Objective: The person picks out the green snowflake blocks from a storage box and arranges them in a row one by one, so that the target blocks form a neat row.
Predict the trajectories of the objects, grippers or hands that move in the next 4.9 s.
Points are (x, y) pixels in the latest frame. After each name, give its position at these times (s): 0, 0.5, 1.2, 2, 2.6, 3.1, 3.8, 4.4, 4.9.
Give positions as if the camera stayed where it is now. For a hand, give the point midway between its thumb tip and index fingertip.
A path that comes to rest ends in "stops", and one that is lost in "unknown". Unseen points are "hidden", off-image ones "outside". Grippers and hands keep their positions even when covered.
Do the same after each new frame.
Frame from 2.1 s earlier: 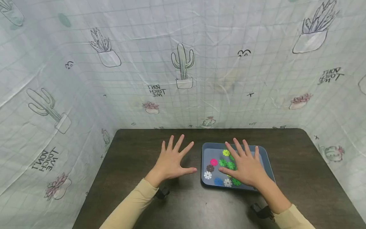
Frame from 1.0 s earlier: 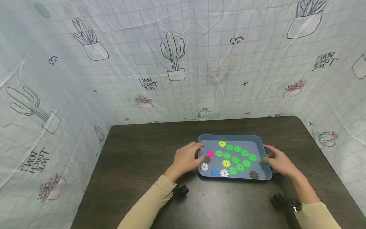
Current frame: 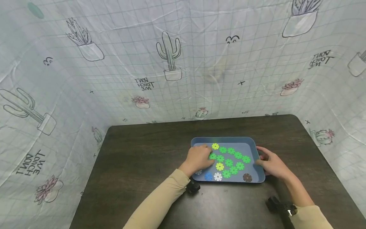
green snowflake block: (213, 156) (212, 159) (195, 146) (182, 148) stops
left hand: (217, 158) (218, 159) (200, 143) (187, 145) (187, 146) (190, 144) (208, 143) (222, 153) (226, 157)

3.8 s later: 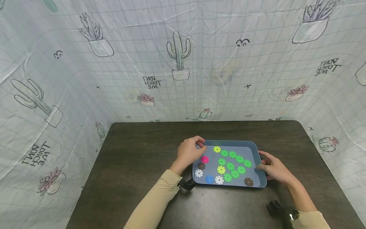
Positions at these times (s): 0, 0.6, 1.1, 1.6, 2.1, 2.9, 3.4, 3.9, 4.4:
green snowflake block: (222, 162) (222, 162) (222, 161) (222, 161) (222, 161) (216, 153) (198, 143) (182, 143) (178, 148)
left hand: (211, 144) (224, 155) (229, 159) (229, 160) (227, 158) (222, 150) (204, 141) (187, 140) (183, 144)

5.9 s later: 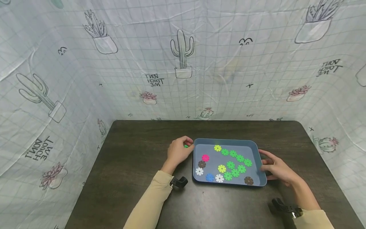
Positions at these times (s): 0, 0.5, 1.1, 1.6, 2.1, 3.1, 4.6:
green snowflake block: (225, 152) (225, 152) (225, 152) (225, 152) (226, 155) (223, 153) (173, 141)
left hand: (199, 143) (219, 151) (231, 151) (232, 151) (231, 154) (229, 152) (180, 140)

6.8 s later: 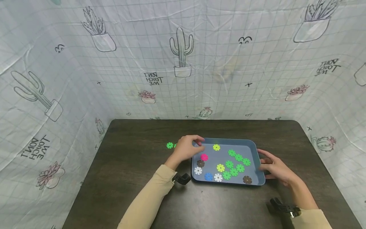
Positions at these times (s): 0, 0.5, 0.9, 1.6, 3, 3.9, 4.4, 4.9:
green snowflake block: (226, 175) (226, 175) (226, 175) (227, 175) (228, 177) (214, 155) (193, 144) (173, 141)
left hand: (210, 144) (229, 162) (235, 172) (234, 175) (234, 176) (220, 153) (199, 142) (180, 139)

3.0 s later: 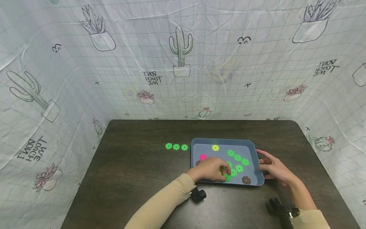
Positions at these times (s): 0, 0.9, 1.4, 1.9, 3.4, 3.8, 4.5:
green snowflake block: (227, 177) (213, 156) (192, 145) (172, 141) (162, 144) stops
left hand: (233, 177) (219, 154) (198, 143) (179, 140) (168, 141) (174, 140) (206, 146)

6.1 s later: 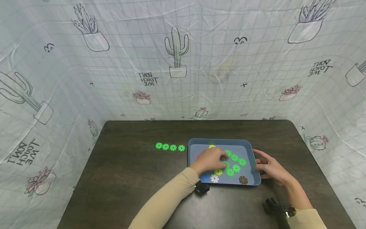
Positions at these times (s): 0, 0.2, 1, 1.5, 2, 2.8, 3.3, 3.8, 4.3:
green snowflake block: (226, 164) (226, 164) (226, 163) (225, 161) (217, 154) (200, 144) (186, 140) (171, 139) (157, 140)
left hand: (233, 161) (234, 162) (234, 164) (231, 160) (224, 154) (207, 143) (193, 139) (178, 137) (163, 138)

